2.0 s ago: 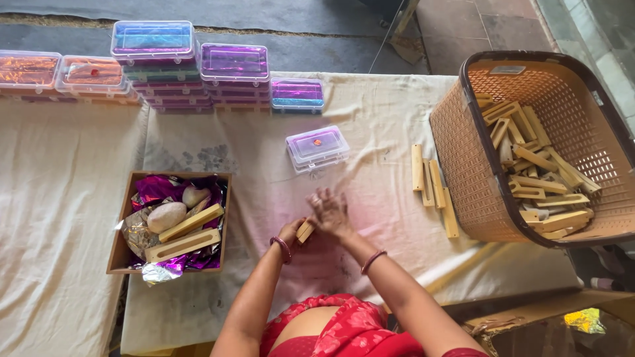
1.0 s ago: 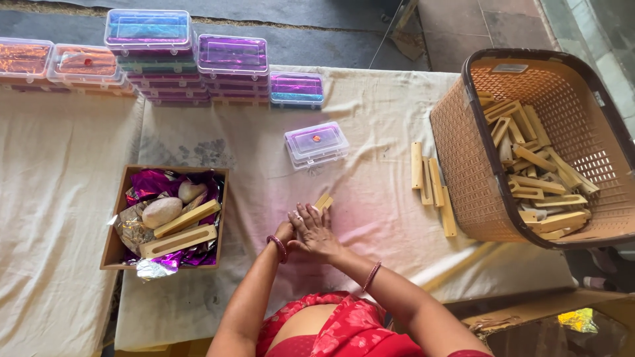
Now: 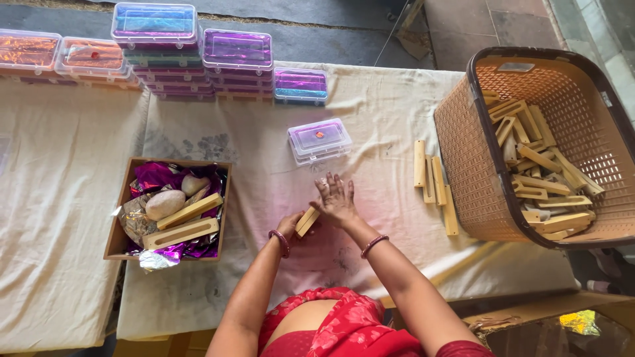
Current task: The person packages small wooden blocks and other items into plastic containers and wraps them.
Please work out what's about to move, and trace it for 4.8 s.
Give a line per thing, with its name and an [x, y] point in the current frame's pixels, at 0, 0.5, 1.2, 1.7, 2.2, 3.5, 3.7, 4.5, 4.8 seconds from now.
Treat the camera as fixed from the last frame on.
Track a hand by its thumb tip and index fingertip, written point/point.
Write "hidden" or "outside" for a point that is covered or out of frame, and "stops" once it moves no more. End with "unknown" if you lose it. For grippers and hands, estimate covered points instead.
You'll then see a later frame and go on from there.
wooden block: [310, 218] [306, 220] [332, 205] [325, 187] [301, 198] [321, 217] [309, 204] [311, 202] [314, 212]
pale pink cloth: [328, 184] [319, 191] [341, 201] [320, 205] [337, 199] [348, 183] [320, 213] [316, 244] [334, 207]
left hand: [303, 211]/[315, 215] [301, 211]/[311, 217] [323, 207]/[329, 196] [315, 196]/[322, 189] [286, 191]/[280, 190] [318, 207]/[326, 204] [303, 197]/[317, 198] [306, 195]/[307, 187] [307, 215]/[298, 196]
right hand: [311, 201]/[317, 180] [302, 213]/[304, 188] [351, 172]/[332, 181] [312, 203]/[323, 182] [325, 196]/[326, 193] [344, 183]/[337, 181] [312, 236]/[311, 224] [313, 219]/[311, 205] [328, 224]/[322, 206]

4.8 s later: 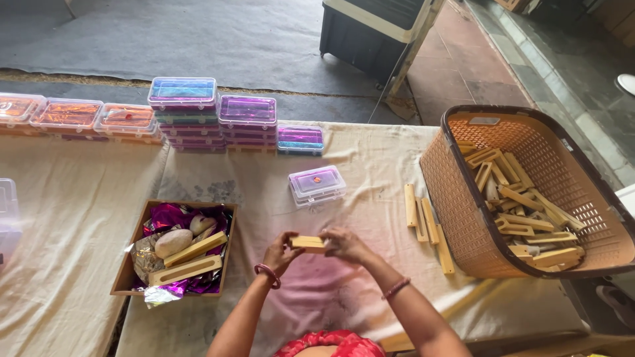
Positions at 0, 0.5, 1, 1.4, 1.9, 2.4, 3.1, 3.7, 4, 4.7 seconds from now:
wooden block: [312, 243] [320, 245] [322, 251] [313, 248] [312, 248] [328, 243] [314, 254] [312, 254] [317, 243] [321, 245]
pale pink cloth: [329, 238] [315, 234] [313, 235] [343, 229] [324, 233] [362, 226] [338, 221] [342, 221] [332, 219] [355, 236]
left hand: [305, 246]/[296, 229] [293, 259]/[291, 246] [293, 254]/[291, 243] [298, 258]/[291, 247] [294, 260]/[289, 247] [317, 257]/[319, 236] [306, 249]/[315, 247] [305, 248]/[314, 249] [315, 248]/[308, 232] [306, 261]/[300, 246]
right hand: [325, 254]/[318, 237] [308, 259]/[297, 239] [300, 256]/[292, 239] [327, 253]/[329, 234] [312, 256]/[307, 236] [362, 229]/[359, 218] [323, 238]/[329, 220] [319, 241]/[322, 222] [329, 221]/[324, 218] [356, 237]/[348, 225]

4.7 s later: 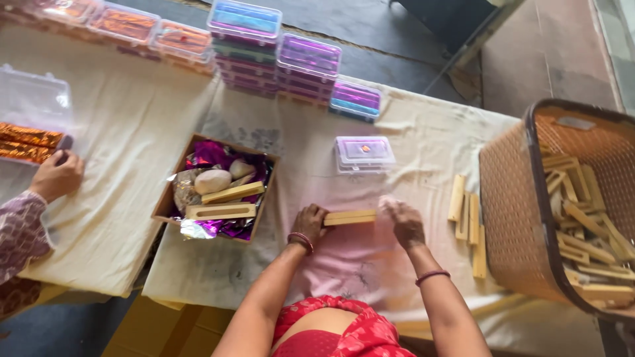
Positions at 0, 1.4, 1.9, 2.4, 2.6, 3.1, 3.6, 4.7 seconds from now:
wooden block: [349, 217] [347, 219] [347, 219] [346, 219] [346, 220] [344, 221] [358, 213] [360, 209]
pale pink cloth: [387, 216] [403, 209] stops
purple and silver foil sheet: hidden hidden hidden [190, 178] [193, 168] [206, 187] [284, 197] [334, 211]
left hand: [331, 228]/[328, 213] [187, 182]/[184, 183] [178, 179]/[176, 185] [188, 178]/[180, 180] [180, 160]/[173, 166] [267, 167]/[258, 167] [326, 210]/[324, 205] [334, 205]/[314, 187]
right hand: [386, 217]/[382, 203] [356, 233]/[362, 210] [355, 234]/[361, 211] [354, 233]/[361, 211] [354, 233]/[361, 210] [355, 233]/[359, 209] [361, 228]/[366, 217] [362, 219]/[362, 215]

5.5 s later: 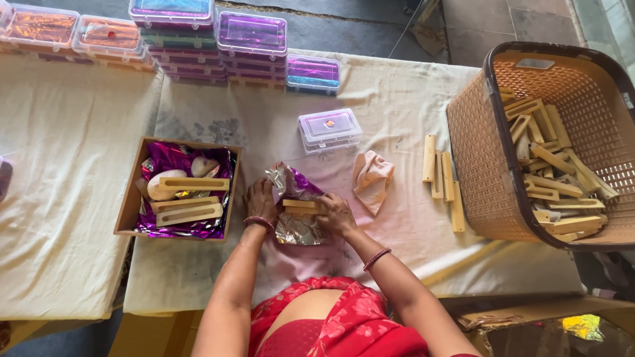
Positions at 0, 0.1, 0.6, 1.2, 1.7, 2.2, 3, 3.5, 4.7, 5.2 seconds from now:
wooden block: [303, 206] [302, 206] [301, 211] [307, 212] [304, 215] hidden hidden [318, 207] [318, 208] hidden
pale pink cloth: [372, 179] [372, 179] [372, 179] [372, 179] [372, 179] [372, 179] [372, 179] [395, 211] [420, 169] [417, 191]
purple and silver foil sheet: [298, 203] [299, 203] [297, 200] [299, 194] [290, 204] [292, 207] [301, 191] stops
slotted wooden block: [429, 158] [429, 158] [429, 158] [429, 158] [429, 158] [429, 158] [429, 158] [429, 158] [429, 158] [404, 173]
left hand: [279, 202]/[271, 180] [280, 200]/[271, 180] [297, 211]/[288, 195] [298, 223]/[297, 206] [298, 223]/[289, 211] [294, 213]/[291, 204] [298, 205]/[294, 203] stops
right hand: [316, 217]/[315, 200] [317, 217]/[316, 200] [307, 225]/[309, 199] [316, 228]/[317, 184] [316, 238]/[316, 220] [324, 214]/[326, 207] [322, 205]/[320, 182] [368, 219]/[374, 203] [414, 180]/[424, 173] [415, 191]/[411, 184]

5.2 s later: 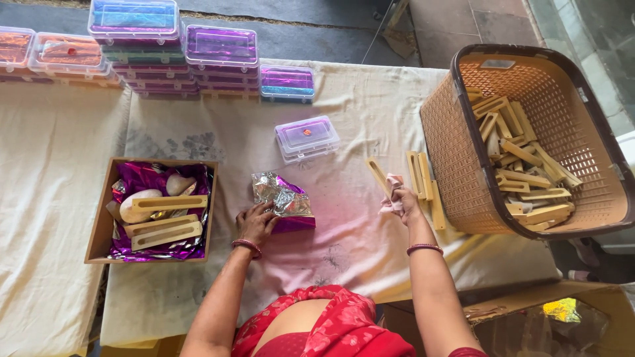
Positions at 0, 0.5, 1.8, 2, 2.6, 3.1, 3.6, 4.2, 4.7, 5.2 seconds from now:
left hand: [277, 220]/[275, 218] [278, 219]/[275, 217] [280, 229]/[278, 215] [283, 230]/[280, 213] [277, 243]/[268, 212] [274, 233]/[266, 214] [270, 242]/[264, 215] [283, 231]/[272, 202] [281, 228]/[269, 203] [278, 224]/[275, 206]
right hand: [392, 195]/[389, 189] [325, 210]/[325, 203] [301, 195]/[305, 180] [286, 225]/[283, 215] [293, 228]/[281, 212] [291, 226]/[281, 212] [292, 228]/[281, 212] [288, 223]/[279, 208] [288, 223]/[278, 209] [290, 208]/[284, 206]

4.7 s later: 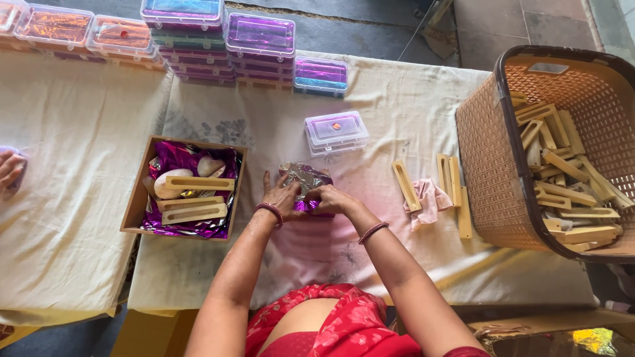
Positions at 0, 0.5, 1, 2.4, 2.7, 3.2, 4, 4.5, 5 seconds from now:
purple and silver foil sheet: [306, 190] [304, 188] [307, 194] [305, 193] [306, 193] [305, 196] stops
left hand: [305, 217]/[296, 192] [302, 212]/[301, 194] [307, 214]/[300, 197] [302, 219]/[297, 204] [300, 210]/[297, 206] [296, 208]/[296, 206] [295, 201]/[275, 179] [300, 200]/[301, 195] [296, 195]/[300, 192]
right hand: [313, 212]/[304, 198] [316, 198]/[309, 196] [316, 200]/[320, 187] [312, 216]/[309, 201] [312, 216]/[310, 201] [313, 196]/[319, 167] [323, 206]/[314, 192] [326, 193]/[319, 188] [325, 207]/[318, 196]

